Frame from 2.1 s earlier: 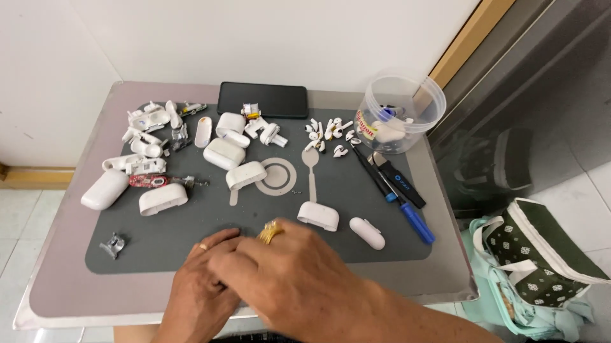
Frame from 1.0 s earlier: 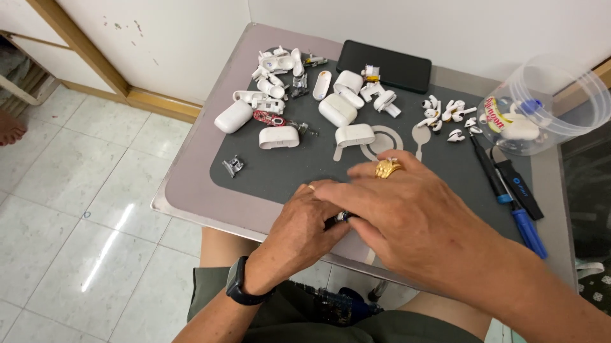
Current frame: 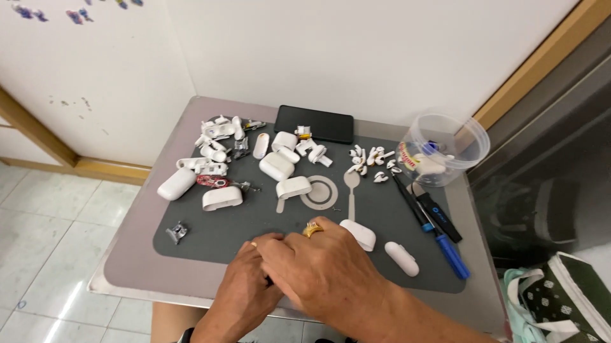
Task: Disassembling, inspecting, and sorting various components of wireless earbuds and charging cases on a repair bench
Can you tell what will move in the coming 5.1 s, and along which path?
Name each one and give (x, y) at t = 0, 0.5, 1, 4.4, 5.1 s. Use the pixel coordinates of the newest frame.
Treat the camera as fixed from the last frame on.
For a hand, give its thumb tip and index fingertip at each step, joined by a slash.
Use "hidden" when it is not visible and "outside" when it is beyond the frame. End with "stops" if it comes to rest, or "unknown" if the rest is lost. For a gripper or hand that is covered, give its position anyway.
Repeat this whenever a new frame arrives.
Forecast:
black precision screwdriver: (273, 275) (275, 274) (277, 272) (420, 245) (420, 245)
white charging case lid: (402, 258) (402, 258) (402, 258) (402, 258) (365, 270)
left hand: (279, 273)/(287, 268) (288, 272)/(283, 274) (294, 269)/(298, 256) (299, 263)/(301, 241) (286, 258)/(287, 230)
right hand: (279, 258)/(263, 251) (287, 252)/(259, 244) (286, 250)/(274, 232) (413, 297)/(411, 277) (356, 284)/(362, 276)

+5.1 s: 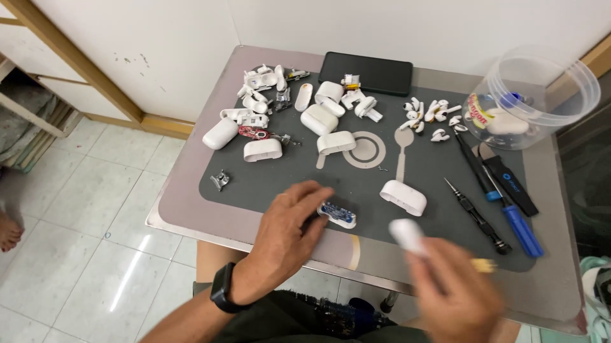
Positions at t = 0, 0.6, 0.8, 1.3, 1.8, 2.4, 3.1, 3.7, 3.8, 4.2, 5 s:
case insert with blue circuit board: (337, 214) (337, 214) (336, 210) (378, 204) (363, 206) (360, 206) (360, 208) (366, 210) (367, 209) (364, 208) (358, 211)
white charging case lid: (408, 236) (282, 199) (284, 201) (288, 200) (286, 204) (344, 204) (341, 199) (338, 198) (338, 198) (343, 200) (343, 201)
left hand: (322, 216)/(325, 188) (295, 207)/(287, 168) (292, 215)/(288, 179) (289, 216)/(286, 177) (297, 221)/(289, 181) (346, 218)/(346, 178) (344, 216)/(340, 178) (344, 209)/(342, 178) (344, 210)/(342, 179) (343, 209)/(344, 191) (342, 215)/(339, 187)
right hand: (396, 250)/(404, 242) (339, 228)/(358, 202) (340, 219)/(343, 208) (377, 214)/(376, 200) (357, 219)/(368, 214) (356, 227)/(367, 198) (353, 227)/(367, 196) (365, 222)/(377, 201) (367, 221)/(376, 201) (368, 216)/(364, 195) (358, 226)/(359, 209)

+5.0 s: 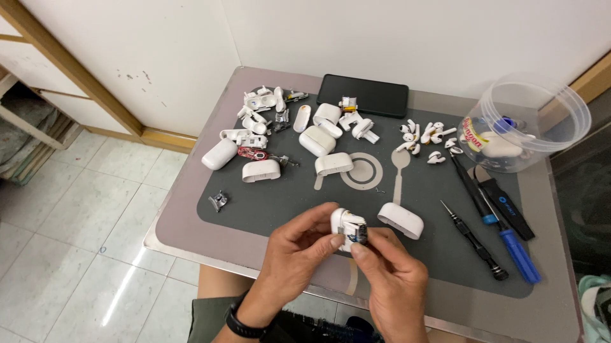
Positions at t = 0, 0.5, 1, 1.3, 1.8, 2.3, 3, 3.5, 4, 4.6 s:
case insert with blue circuit board: (353, 232) (345, 228) (347, 234) (343, 242) (335, 240) (337, 242) (334, 244) (340, 244) (323, 226) (326, 221)
white charging case lid: (338, 223) (331, 220) (334, 220) (325, 239) hidden hidden hidden hidden (323, 235) (326, 229)
left hand: (337, 237)/(334, 208) (341, 240)/(336, 207) (336, 242)/(334, 204) (340, 256)/(344, 232) (335, 246)/(339, 232) (333, 246)/(337, 236) (333, 247)/(335, 239) (332, 248)/(335, 236) (324, 233)/(320, 223) (321, 235)/(314, 218)
right hand: (353, 248)/(354, 230) (355, 244)/(348, 226) (346, 253)/(355, 225) (343, 255)/(351, 232) (349, 255)/(355, 229) (347, 257)/(354, 231) (346, 259)/(352, 233) (346, 258)/(350, 236) (386, 250)/(393, 233) (389, 231)/(394, 220)

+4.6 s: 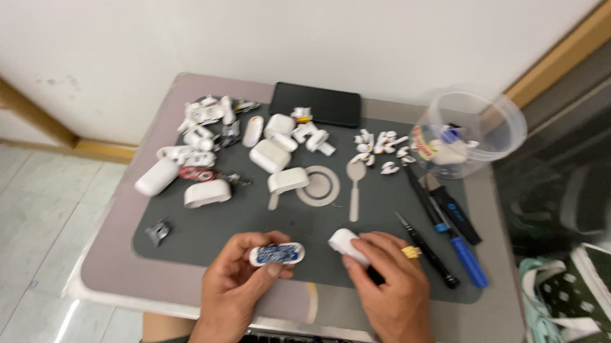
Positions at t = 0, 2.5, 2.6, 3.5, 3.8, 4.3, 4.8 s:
case insert with blue circuit board: (277, 253) hidden (286, 260) (317, 223) stops
white charging case lid: (277, 263) hidden hidden (301, 228) stops
closed white earbud charging case: (449, 152) (436, 146) (400, 181) (397, 186) stops
clear plastic tub: (466, 132) (466, 132) (466, 132) (514, 131) (503, 222) (463, 247) (494, 279)
blue marker pen: (451, 135) (451, 135) (451, 135) (506, 125) (498, 218) (482, 238) (440, 290)
right hand: (343, 256)/(348, 244) (430, 183)/(454, 187) (407, 192)/(432, 198) (606, 128)/(587, 129) outside (557, 234)/(561, 218) (511, 239)/(506, 223)

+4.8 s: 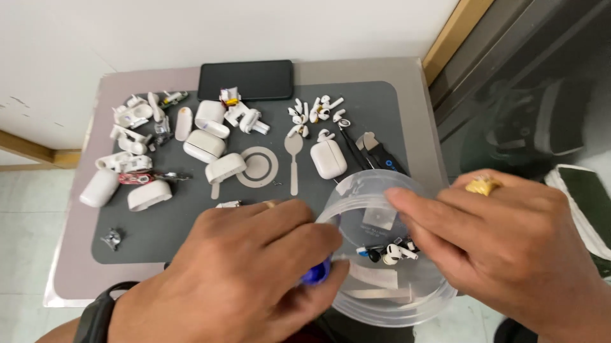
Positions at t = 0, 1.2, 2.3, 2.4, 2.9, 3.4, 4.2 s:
clear plastic tub: (385, 248) (390, 268) (401, 278) (397, 279) (369, 271) (386, 263) (357, 263)
blue marker pen: (315, 272) (289, 242) hidden hidden hidden hidden hidden
left hand: (351, 257)/(331, 247) (330, 256)/(317, 219) (285, 312)/(262, 308) (304, 311)/(288, 310) (353, 286)/(369, 256) (335, 300)/(314, 283) (365, 284)/(374, 274)
right hand: (401, 208)/(391, 195) (431, 232)/(399, 214) (430, 246)/(393, 221) (424, 248)/(388, 220) (394, 236)/(368, 207) (401, 231)/(377, 205) (388, 232)/(366, 202)

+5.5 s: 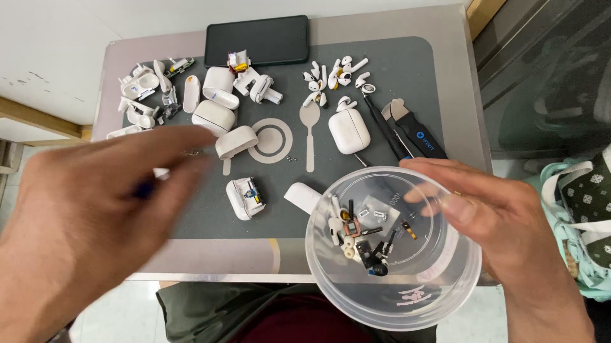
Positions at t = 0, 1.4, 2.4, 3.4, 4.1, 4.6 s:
clear plastic tub: (393, 248) (377, 224) (379, 216) (383, 218) stops
blue marker pen: (145, 188) (192, 209) stops
left hand: (193, 164)/(196, 138) (332, 230)/(358, 219) (362, 207)/(358, 217) (382, 207)/(385, 214) (407, 219)/(404, 226) (409, 224)/(406, 224)
right hand: (441, 197)/(414, 173) (425, 188)/(410, 170) (435, 182)/(415, 164) (441, 192)/(419, 171) (447, 193)/(424, 171) (448, 194)/(427, 173)

